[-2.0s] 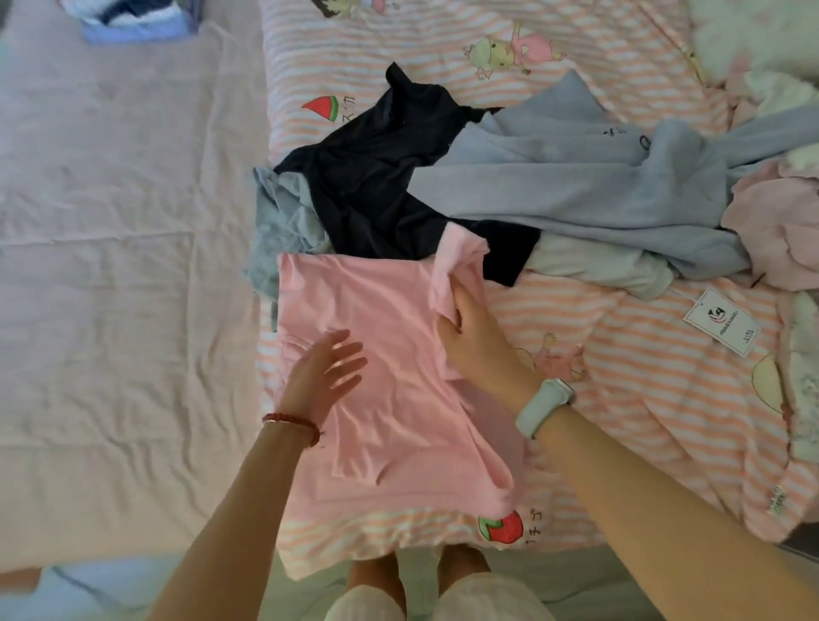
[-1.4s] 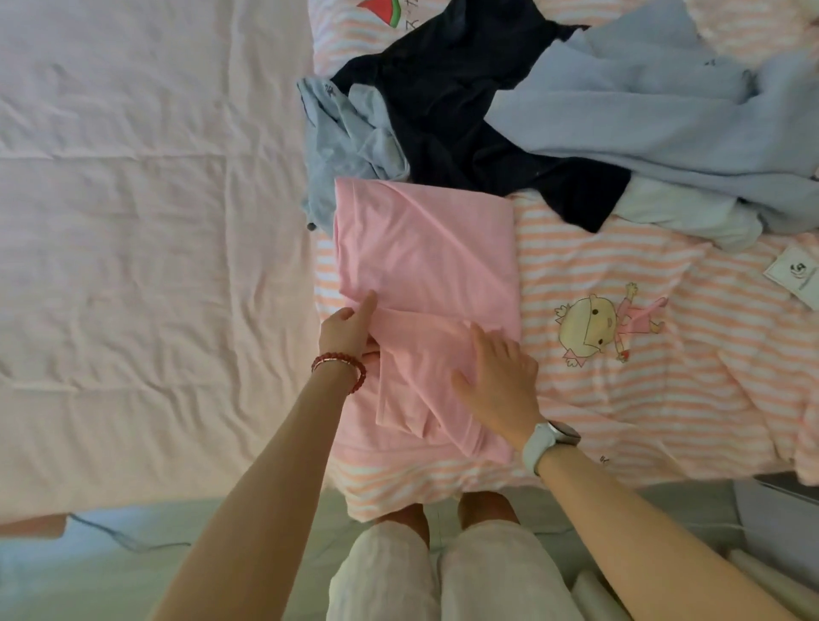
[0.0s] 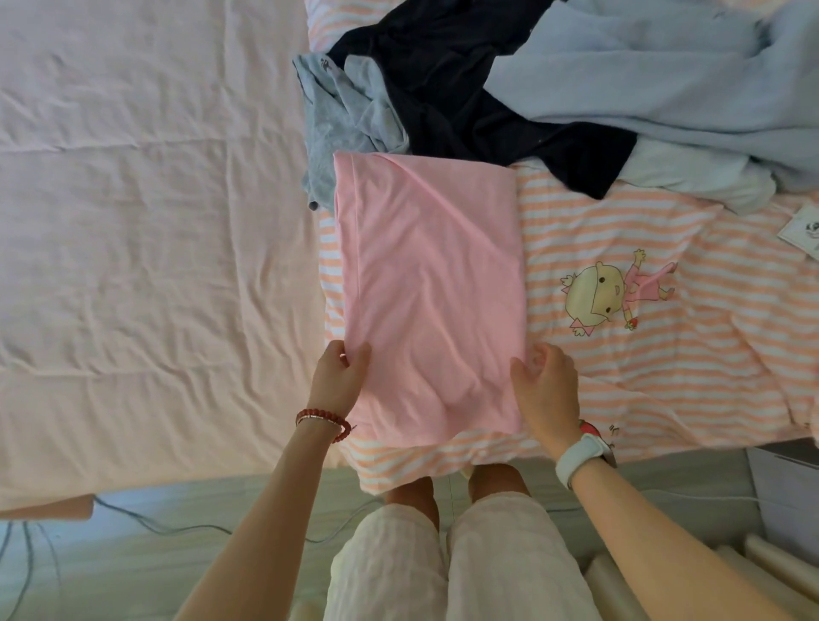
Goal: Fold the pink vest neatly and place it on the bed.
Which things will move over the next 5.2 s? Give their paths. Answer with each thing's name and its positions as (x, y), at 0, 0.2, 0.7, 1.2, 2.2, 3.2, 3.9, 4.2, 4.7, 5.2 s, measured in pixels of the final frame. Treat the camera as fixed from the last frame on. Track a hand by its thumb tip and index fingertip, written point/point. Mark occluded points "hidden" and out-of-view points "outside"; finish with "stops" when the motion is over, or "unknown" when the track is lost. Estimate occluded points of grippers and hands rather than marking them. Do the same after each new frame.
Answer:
pink vest: (433, 297) (433, 297) (436, 300) (442, 312) (440, 313) (473, 299) (472, 315) (472, 315) (466, 314) (487, 414)
left hand: (372, 341)/(358, 363) (374, 355)/(363, 376) (368, 362)/(342, 344) (386, 224)/(364, 171) (398, 183)/(384, 170) (400, 329)/(418, 315) (471, 299)/(459, 251) (417, 330)/(401, 276) (416, 278)/(383, 261) (403, 389)/(387, 370)
right hand: (509, 360)/(520, 354) (511, 373)/(513, 382) (536, 375)/(540, 344) (484, 222)/(487, 190) (491, 183)/(493, 181) (568, 330)/(548, 317) (491, 279)/(490, 249) (564, 293)/(571, 262) (549, 297)/(544, 303) (567, 399)/(566, 380)

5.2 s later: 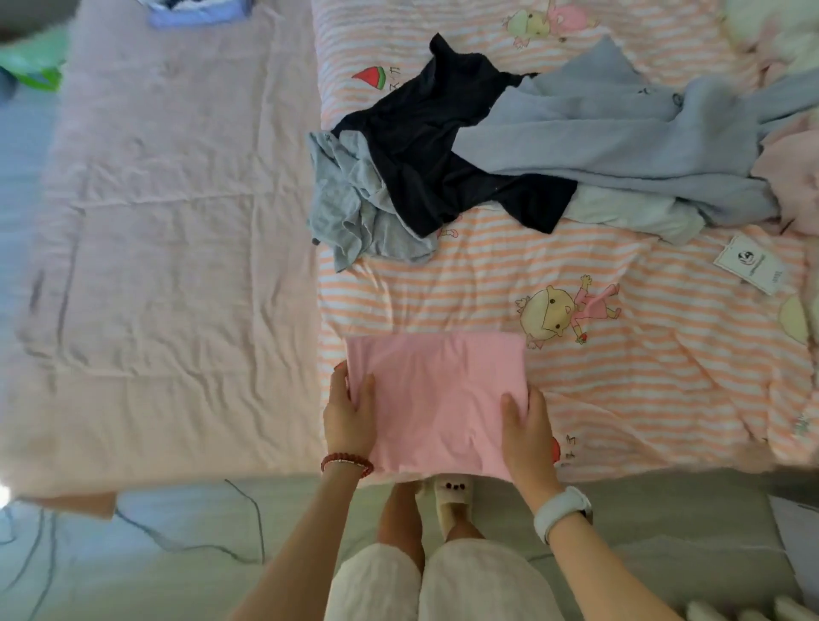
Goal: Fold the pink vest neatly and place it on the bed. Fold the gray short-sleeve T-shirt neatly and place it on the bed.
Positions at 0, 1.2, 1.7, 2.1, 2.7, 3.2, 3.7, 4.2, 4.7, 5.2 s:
pink vest: (439, 402) outside outside outside outside outside outside outside outside outside
left hand: (366, 376)/(357, 363) outside outside outside outside outside outside outside outside outside
right hand: (505, 390)/(510, 377) outside outside outside outside outside outside outside outside outside

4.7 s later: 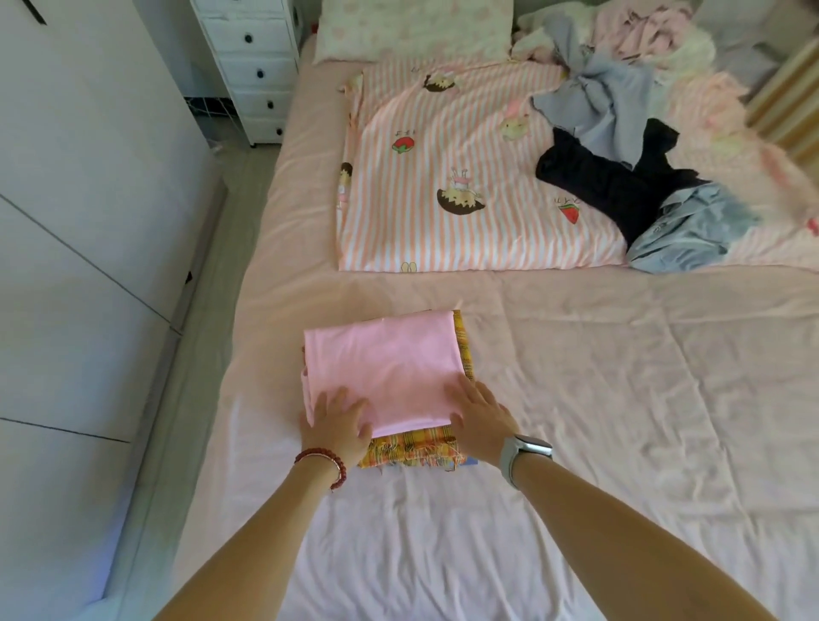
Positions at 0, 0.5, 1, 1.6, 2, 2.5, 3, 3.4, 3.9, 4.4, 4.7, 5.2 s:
gray short-sleeve T-shirt with dog print: (691, 228) (691, 228) (691, 228) (701, 223) (728, 305) outside outside outside outside outside outside outside
left hand: (367, 416)/(368, 392) (571, 350)/(561, 321) (640, 375)/(614, 329) (622, 379)/(599, 336) (652, 352)/(609, 337) (808, 342)/outside outside outside outside outside outside outside
right hand: (453, 408)/(445, 376) (662, 396)/(651, 371) (718, 295)/(721, 275) (705, 254)/(709, 259) (727, 358)/(729, 370) outside outside outside outside outside outside outside

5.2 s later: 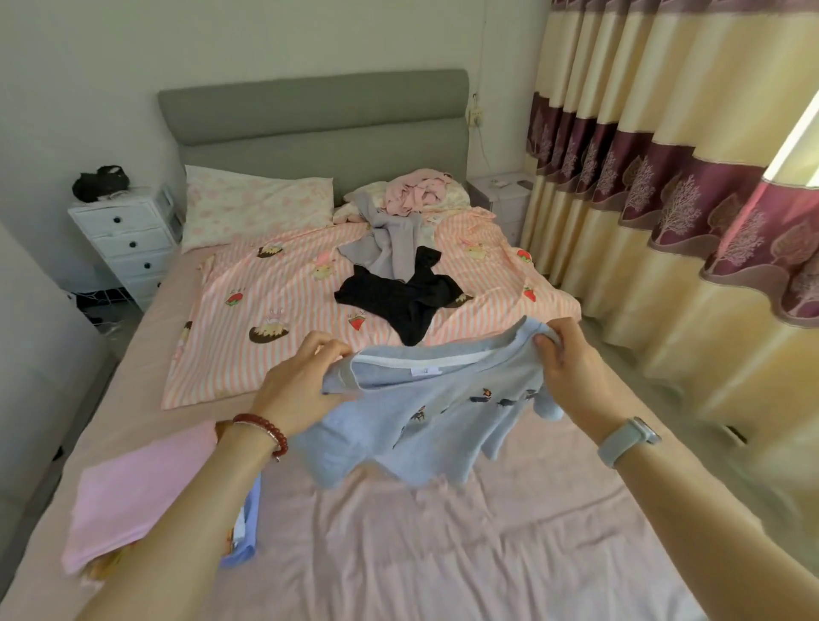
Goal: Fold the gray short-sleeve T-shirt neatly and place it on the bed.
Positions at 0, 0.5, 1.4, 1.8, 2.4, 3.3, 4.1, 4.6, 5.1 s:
gray short-sleeve T-shirt with dog print: (429, 412) (441, 455) (430, 411) (433, 438) (443, 448) (445, 471) (448, 473) (449, 463) (450, 462)
left hand: (354, 391)/(349, 357) (324, 376)/(347, 368) (345, 342)/(335, 331) (398, 492)/(378, 501) (374, 530)/(369, 530) (409, 611)/(421, 584) (467, 463)/(460, 439) (475, 466)/(458, 423) (474, 459)/(453, 424)
right hand: (540, 333)/(541, 336) (538, 388)/(543, 398) (476, 333)/(479, 309) (493, 476)/(498, 482) (537, 490)/(538, 490) (545, 574)/(524, 560) (513, 425)/(507, 427) (515, 391)/(512, 392) (506, 393)/(506, 396)

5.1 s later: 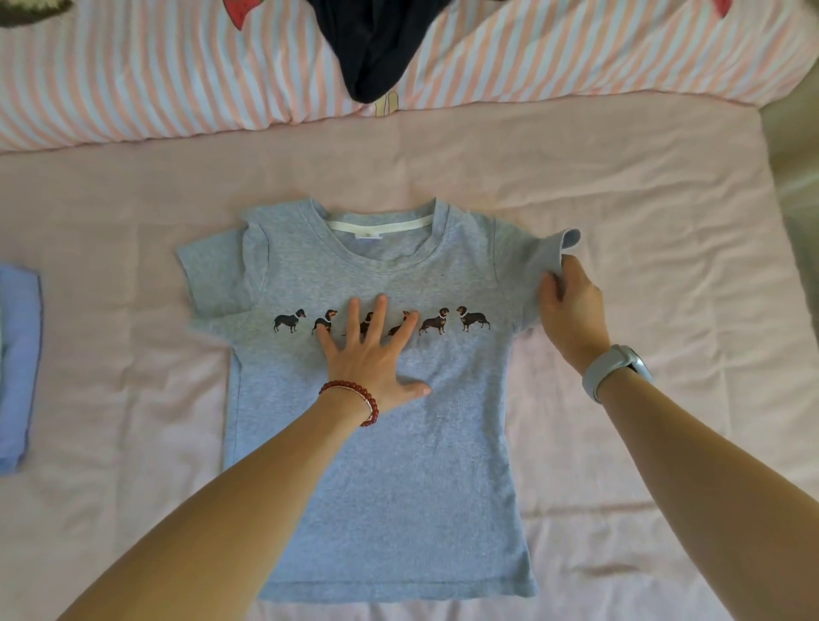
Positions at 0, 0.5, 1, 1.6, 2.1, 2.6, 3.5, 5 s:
gray short-sleeve T-shirt with dog print: (374, 403) (355, 402) (363, 401) (347, 399) (366, 392) (368, 389) (356, 502) (370, 487)
left hand: (432, 385)/(415, 306) (399, 340)/(395, 304) (215, 277)/(189, 285) (305, 293)/(308, 254) (341, 287)/(336, 241) (313, 223)/(296, 208) (252, 620)/(280, 604) (285, 573)/(271, 600)
right hand: (546, 273)/(542, 277) (442, 263)/(436, 225) (378, 308)/(396, 272) (387, 282)/(388, 261) (375, 316)/(387, 285) (436, 240)/(447, 205) (466, 587)/(438, 571) (482, 575)/(483, 587)

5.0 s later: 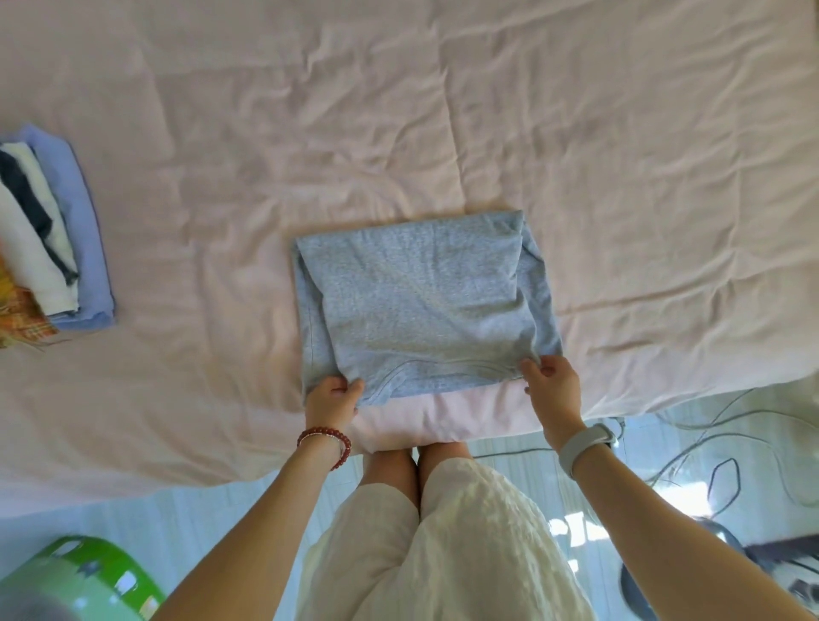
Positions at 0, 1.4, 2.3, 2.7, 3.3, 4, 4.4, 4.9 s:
gray short-sleeve T-shirt with dog print: (425, 307) (428, 309) (415, 312) (362, 321) (363, 332) (366, 322) (316, 317) outside
left hand: (365, 377)/(359, 393) (387, 376)/(388, 291) (426, 329)/(432, 296) (272, 300)/(314, 310) (331, 353)/(328, 351) (303, 338)/(302, 349) (229, 327)/(220, 320) outside
right hand: (525, 359)/(527, 368) (497, 274)/(489, 237) (476, 298)/(486, 289) (321, 335)/(315, 289) (345, 256)/(366, 257) (418, 281)/(422, 285) (372, 282)/(371, 251) outside

